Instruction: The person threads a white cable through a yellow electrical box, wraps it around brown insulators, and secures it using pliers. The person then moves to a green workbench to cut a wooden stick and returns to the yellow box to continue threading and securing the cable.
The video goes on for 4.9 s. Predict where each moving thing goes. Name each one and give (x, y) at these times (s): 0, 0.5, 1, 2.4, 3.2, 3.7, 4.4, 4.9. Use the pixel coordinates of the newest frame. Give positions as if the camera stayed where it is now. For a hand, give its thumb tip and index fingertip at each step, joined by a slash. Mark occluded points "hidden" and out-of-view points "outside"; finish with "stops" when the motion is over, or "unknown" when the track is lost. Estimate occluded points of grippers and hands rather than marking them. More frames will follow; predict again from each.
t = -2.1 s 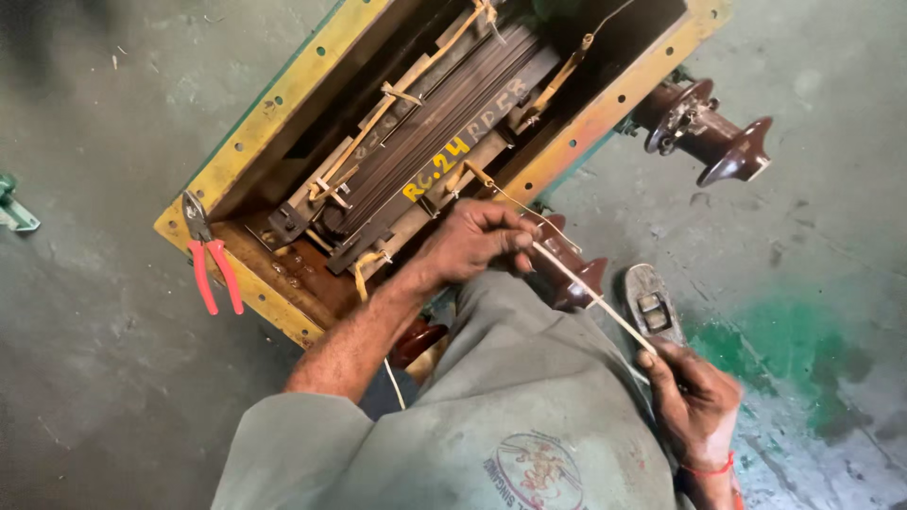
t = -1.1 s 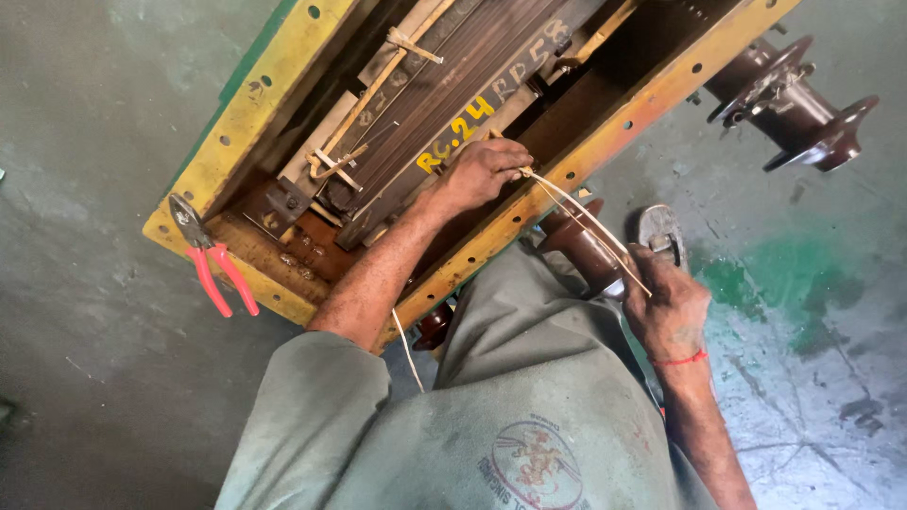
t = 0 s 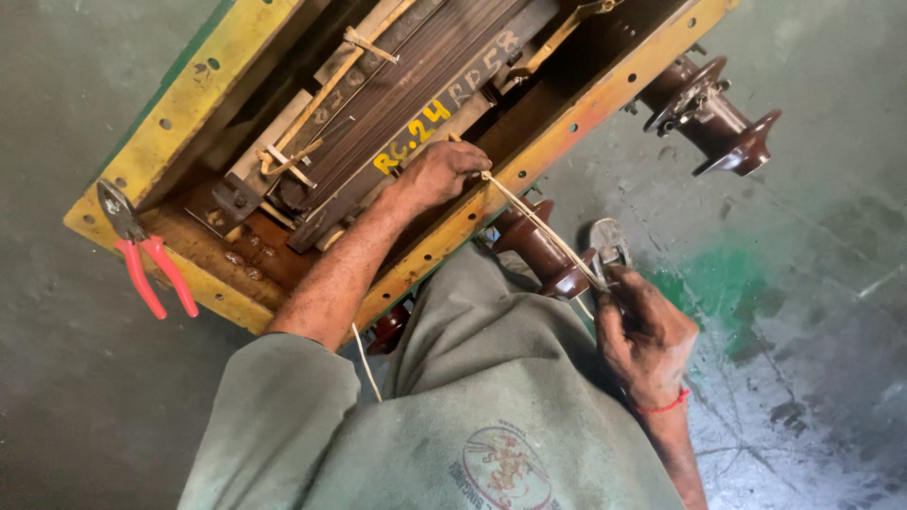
red-handled pliers: (139, 245) (139, 245) (139, 245) (135, 202) (129, 419) (83, 453) (104, 451) (108, 458)
long white cable sleeve: (550, 234) (572, 217) (453, 316) (4, 433) (77, 337) (130, 351) (123, 358) (158, 364)
thin paper-wrapped lead wire: (489, 177) (487, 140) stops
left hand: (480, 168)/(496, 163) (431, 133)/(434, 71) (555, 370)/(574, 358) (37, 461)/(37, 454) (81, 370)/(92, 350) (128, 391)/(130, 377) (139, 410)/(140, 384) (138, 413)/(144, 393)
right hand: (612, 293)/(618, 268) (622, 261)/(641, 220) (571, 342)/(591, 280) (182, 222)/(209, 168) (225, 397)/(229, 365) (204, 423)/(190, 384) (210, 431)/(200, 392) (209, 442)/(202, 404)

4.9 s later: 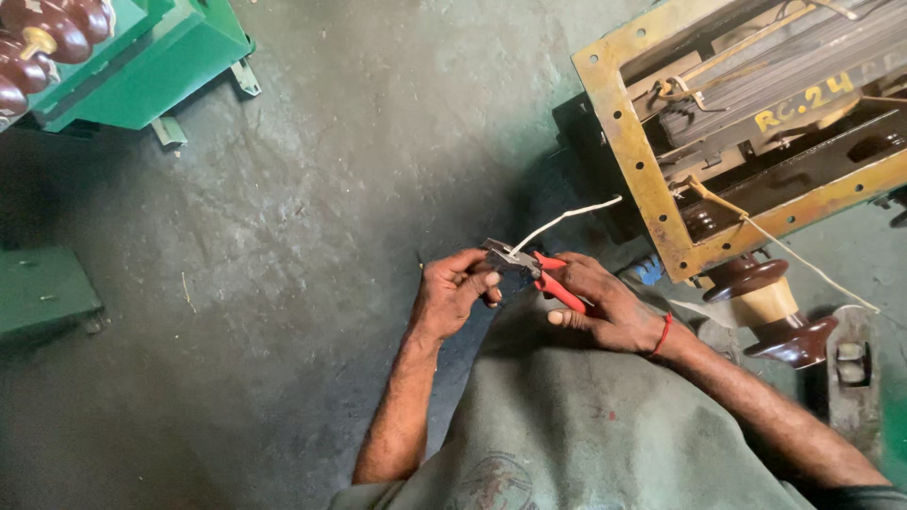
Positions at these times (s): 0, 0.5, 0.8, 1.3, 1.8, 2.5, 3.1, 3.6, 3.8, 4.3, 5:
red-handled pliers: (540, 272) (538, 282) (535, 302) (532, 287) (624, 166) (644, 170) stops
long white cable sleeve: (533, 235) (531, 240) (550, 277) (528, 236) (373, 233) (371, 256) outside outside outside outside (877, 174)
white cable sleeve piece: hidden hidden hidden hidden hidden hidden (831, 418) outside outside outside outside
left hand: (495, 275)/(500, 261) (490, 289)/(493, 235) (487, 310)/(519, 293) (487, 282)/(519, 246) (395, 231)/(372, 212) (380, 294)/(382, 288) outside outside outside outside outside
right hand: (554, 323)/(549, 288) (554, 318)/(563, 292) (548, 323)/(543, 289) (558, 313)/(555, 299) (615, 202)/(655, 170) (579, 286)/(621, 220) (840, 443)/(825, 434) outside outside outside outside

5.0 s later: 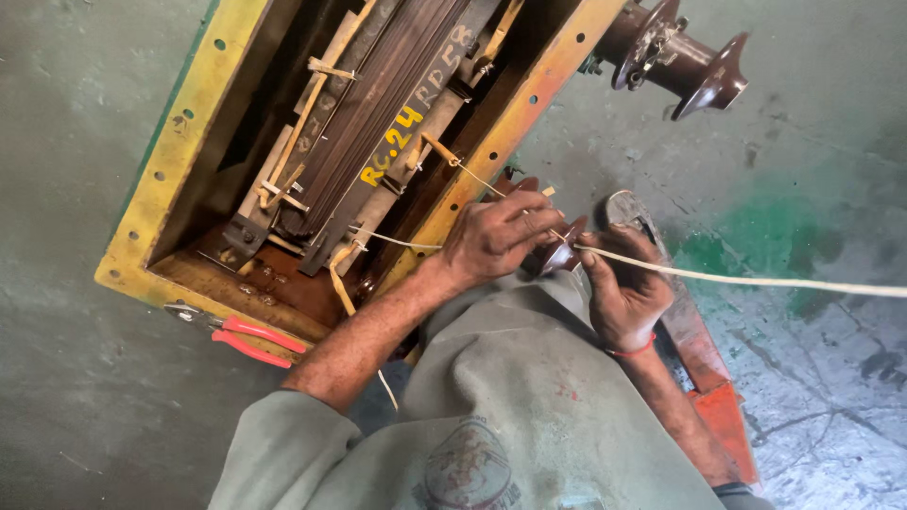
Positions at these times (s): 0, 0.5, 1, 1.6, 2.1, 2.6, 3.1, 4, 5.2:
long white cable sleeve: (402, 242) (398, 234) (396, 228) (351, 245) (355, 242) (357, 243) (356, 242) (359, 241) (482, 236)
white cable sleeve piece: (744, 280) (742, 268) (746, 280) (611, 248) (570, 226) (556, 219) (543, 204) (540, 199) (508, 189)
left hand: (548, 239)/(557, 217) (560, 237)/(568, 221) (565, 231)/(569, 215) (455, 180)/(446, 134) (468, 161)/(475, 138) (468, 165)/(475, 145) (469, 163)/(475, 142) (470, 170)/(476, 151) (281, 126)/(320, 93)
right hand: (589, 256)/(617, 228) (594, 245)/(627, 219) (594, 241)/(631, 214) (489, 187)/(500, 181) (522, 201)/(523, 189) (524, 203)/(522, 191) (523, 194)/(523, 185) (504, 207)/(518, 190) (592, 269)/(590, 254)

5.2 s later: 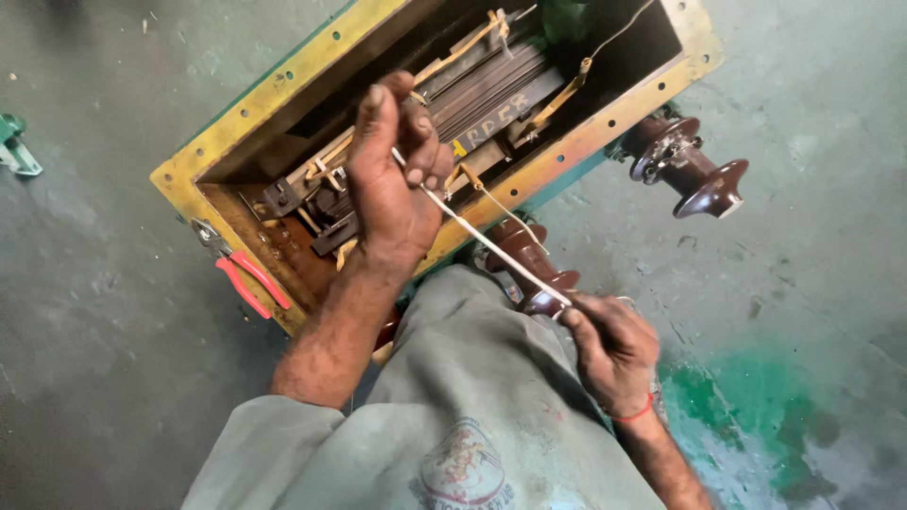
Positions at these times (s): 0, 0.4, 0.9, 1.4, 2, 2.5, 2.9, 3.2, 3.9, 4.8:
long white cable sleeve: (485, 241) (668, 190) (675, 162) (661, 168) (679, 180) (686, 154) (686, 135) (702, 162) (357, 422) (72, 485)
thin paper-wrapped lead wire: (585, 65) (585, 65) (605, 113) (623, 147) (628, 152) (624, 139) (624, 118) (588, 73) (588, 73) hidden
left hand: (367, 97)/(403, 86) (527, 78)/(525, 36) (607, 110)/(634, 68) (610, 142)/(644, 108) (618, 147)/(626, 140) (618, 134)/(630, 131) (617, 112)/(634, 105) (571, 105)/(559, 28) (494, 411)/(490, 405) (74, 504)/(85, 495)
right hand: (570, 311)/(572, 297) (712, 273)/(719, 265) (704, 230)/(713, 224) (711, 224)/(719, 218) (734, 217)/(750, 210) (765, 172)/(807, 131) (766, 166)/(808, 118) (773, 218)/(831, 175) (508, 394)/(504, 331) (241, 324)/(232, 295)

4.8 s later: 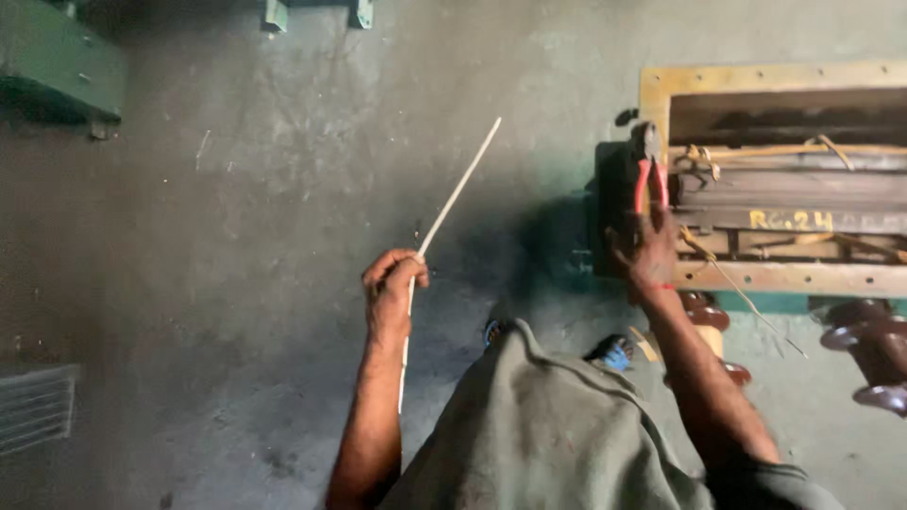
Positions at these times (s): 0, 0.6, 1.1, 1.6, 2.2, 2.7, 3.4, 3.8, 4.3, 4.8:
red-handled pliers: (651, 164) (655, 188) (457, 52) outside outside outside outside outside outside outside
long white cable sleeve: (424, 248) (365, 189) outside outside outside outside outside outside outside outside
left hand: (415, 263)/(421, 263) (361, 205)/(365, 208) (390, 18)/(394, 19) outside outside outside outside outside outside outside
right hand: (601, 229)/(626, 202) (649, 201)/(668, 194) (469, 109)/(472, 97) outside outside outside outside outside outside outside

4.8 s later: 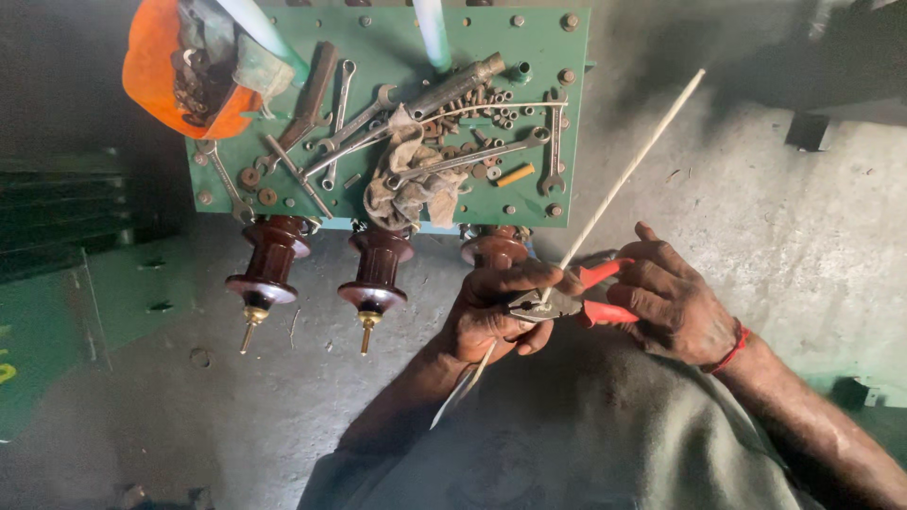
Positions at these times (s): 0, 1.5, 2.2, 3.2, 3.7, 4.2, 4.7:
red-handled pliers: (574, 299) (581, 243) (555, 164) (535, 142) (548, 178) (525, 213) (711, 359)
long white cable sleeve: (572, 252) (355, 147) (328, 260) (390, 321) (435, 336) (482, 350) (643, 329)
left hand: (516, 322)/(547, 274) (359, 207)/(362, 172) (320, 188)/(296, 135) (376, 239)/(362, 218) (439, 275)/(428, 267) (466, 322)/(460, 316) (675, 277)/(683, 264)
right hand: (610, 321)/(604, 292) (601, 291)/(589, 244) (549, 207)/(567, 175) (523, 181)/(565, 143) (541, 222)/(562, 181) (548, 241)/(547, 195) (700, 378)/(715, 354)

